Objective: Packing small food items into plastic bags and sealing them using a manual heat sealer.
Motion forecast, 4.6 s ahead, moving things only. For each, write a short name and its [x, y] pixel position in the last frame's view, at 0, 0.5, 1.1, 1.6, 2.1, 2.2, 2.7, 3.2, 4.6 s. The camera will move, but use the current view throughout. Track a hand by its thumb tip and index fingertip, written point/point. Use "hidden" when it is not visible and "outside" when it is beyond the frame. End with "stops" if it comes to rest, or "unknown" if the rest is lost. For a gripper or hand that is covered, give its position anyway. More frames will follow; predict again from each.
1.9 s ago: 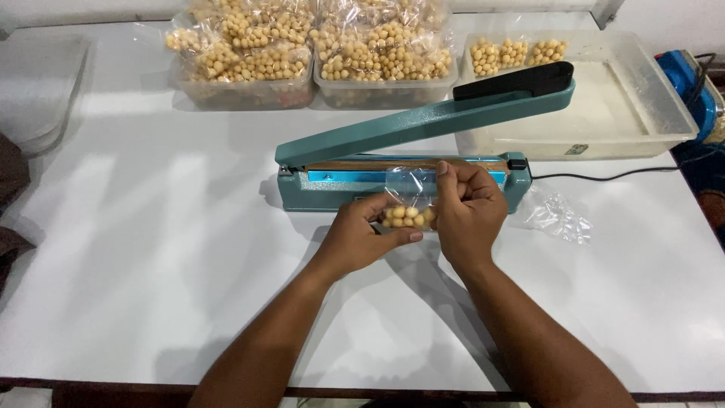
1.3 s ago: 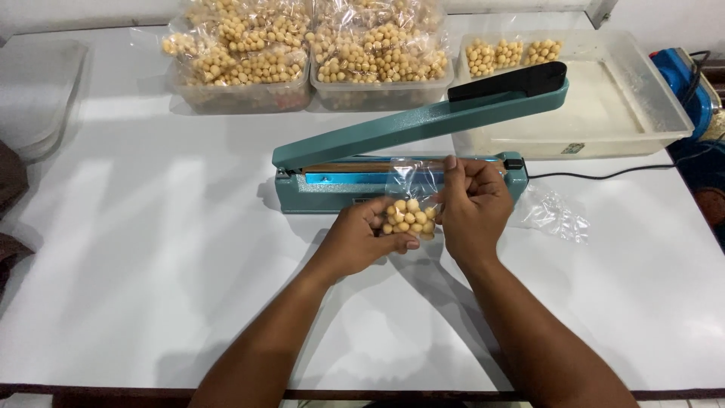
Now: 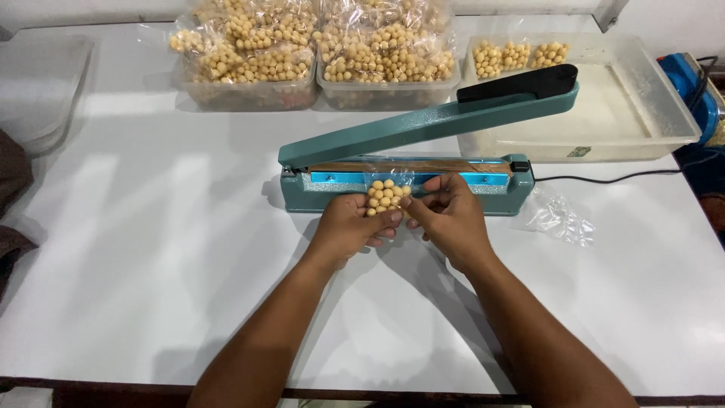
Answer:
small clear bag of yellow snack balls: [387, 193] [382, 188] [380, 185] [378, 184] stops
teal heat sealer with black-handled lever: [426, 126] [426, 126] [426, 126] [426, 126] [426, 126] [426, 126] [426, 126] [426, 127] [420, 147]
left hand: [400, 213]/[390, 210] [393, 209]/[383, 206] [387, 201]/[378, 207] [383, 196]/[381, 212] [382, 199]/[379, 212] [381, 198]/[378, 212] [381, 201]/[378, 214] [378, 201]/[382, 212] [376, 198]/[379, 211]
right hand: [403, 199]/[426, 191] [398, 201]/[421, 192] [392, 209]/[420, 194] [392, 208]/[418, 197] [394, 208]/[417, 198] [393, 208]/[418, 197] [412, 200]/[429, 180] [466, 107]/[481, 60] [473, 124]/[481, 103]

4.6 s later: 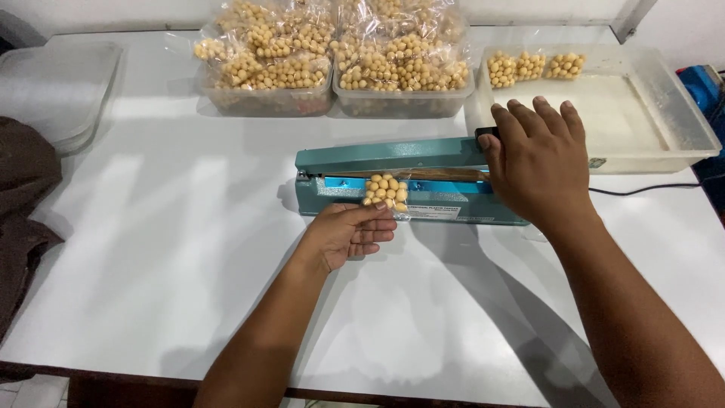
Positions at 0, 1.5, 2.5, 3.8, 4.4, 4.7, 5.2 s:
teal heat sealer with black-handled lever: [433, 154] [426, 164] stops
left hand: [389, 202]/[391, 215] [389, 204]/[390, 220] [387, 201]/[374, 157] [408, 209]/[385, 153] [412, 212]/[385, 154] stops
right hand: [487, 133]/[495, 112] [483, 148]/[495, 130] [467, 160]/[487, 120] [441, 194]/[478, 125] [437, 202]/[480, 131] stops

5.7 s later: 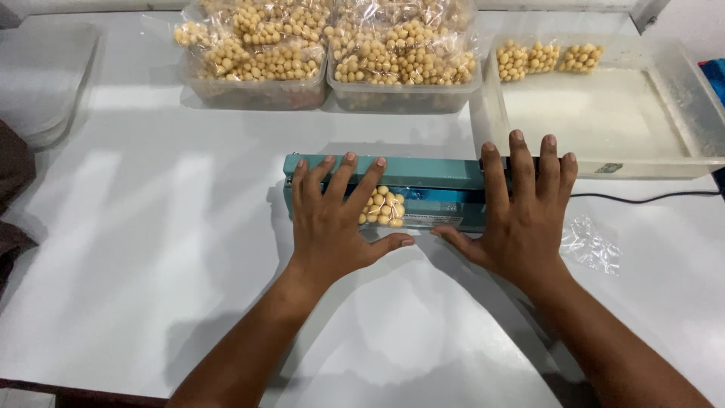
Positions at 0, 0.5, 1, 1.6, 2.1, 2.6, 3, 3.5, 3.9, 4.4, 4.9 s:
right hand: [432, 226]/[488, 146] [432, 222]/[488, 142] [431, 225]/[490, 144] [435, 232]/[487, 151] [437, 229]/[486, 141] [437, 238]/[487, 153] [438, 232]/[489, 146] [440, 222]/[488, 144] [442, 215]/[490, 143] [446, 214]/[491, 141] [444, 209]/[492, 134]

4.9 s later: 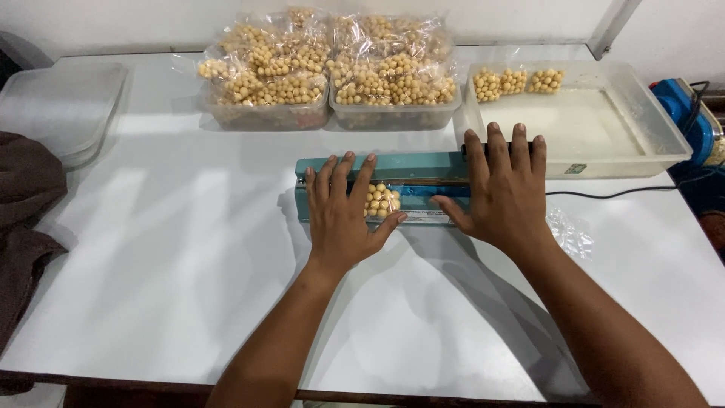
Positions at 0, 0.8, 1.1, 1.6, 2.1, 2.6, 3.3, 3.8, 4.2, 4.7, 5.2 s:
small clear bag of yellow snack balls: [383, 199] [383, 199] [383, 199] [380, 199] [380, 195] [367, 186] [407, 208] [408, 215] [408, 215] [382, 199] [389, 205]
teal heat sealer with black-handled lever: [418, 167] [423, 153] [426, 144] stops
left hand: [405, 216]/[373, 158] [402, 211]/[366, 155] [395, 207]/[352, 151] [367, 202]/[343, 226] [365, 189]/[377, 221] [350, 183]/[368, 215] [405, 231]/[392, 210] [399, 223]/[396, 215] [398, 221]/[397, 212] [383, 209]/[377, 210] [385, 214]/[379, 212]
right hand: [434, 197]/[469, 134] [426, 178]/[470, 110] [428, 167]/[461, 91] [399, 218]/[418, 215] [382, 189]/[387, 209] [365, 181]/[381, 202] [411, 226]/[419, 214] [416, 227]/[417, 217] [414, 224]/[417, 214] [419, 239]/[432, 186] [421, 228]/[425, 188]

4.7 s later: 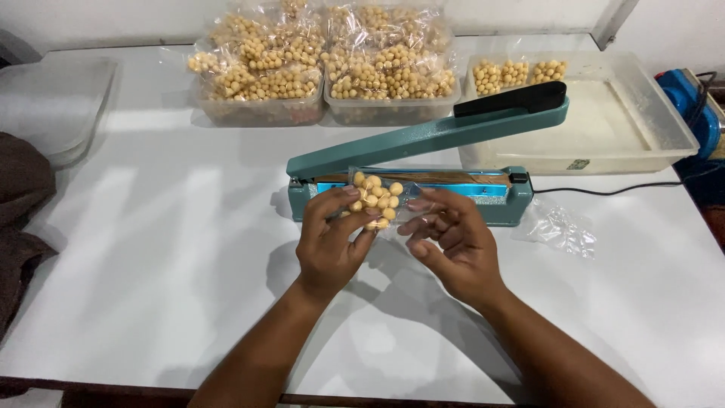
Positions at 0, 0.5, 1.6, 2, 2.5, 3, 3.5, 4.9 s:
small clear bag of yellow snack balls: [377, 201] [384, 207] [396, 228] [401, 229] [400, 235] [396, 238] [398, 240] [402, 232]
left hand: [378, 212]/[372, 214] [380, 217]/[374, 215] [400, 230]/[393, 212] [391, 221]/[390, 218] [393, 227]/[393, 222] [386, 227]/[387, 219] [392, 225]/[393, 222] [391, 213]/[390, 216]
right hand: [415, 244]/[429, 187] [418, 232]/[421, 191] [417, 225]/[416, 215] [417, 224]/[419, 216] [411, 229]/[414, 227] [409, 231]/[411, 230] [405, 236]/[410, 229] [411, 229]/[418, 213]

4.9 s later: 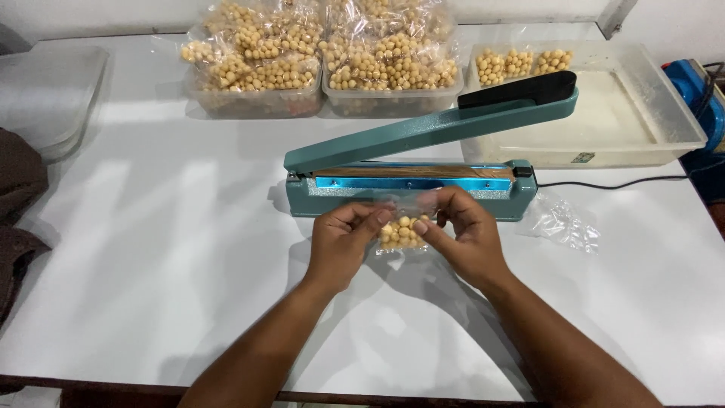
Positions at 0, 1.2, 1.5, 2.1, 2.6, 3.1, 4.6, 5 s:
small clear bag of yellow snack balls: [403, 228] [398, 228] [404, 224] [400, 226] [395, 222] [392, 227] [401, 219] [403, 212]
left hand: [392, 208]/[391, 211] [385, 205]/[386, 208] [401, 223]/[393, 208] [394, 217]/[392, 217] [407, 232]/[400, 216] [404, 227]/[397, 220] [385, 206]/[389, 213] [408, 234]/[399, 216]
right hand: [412, 224]/[419, 208] [421, 213]/[418, 210] [422, 208]/[417, 211] [419, 216]/[419, 200] [413, 221]/[417, 214] [408, 226]/[413, 217] [425, 209]/[426, 211] [427, 199]/[426, 204]

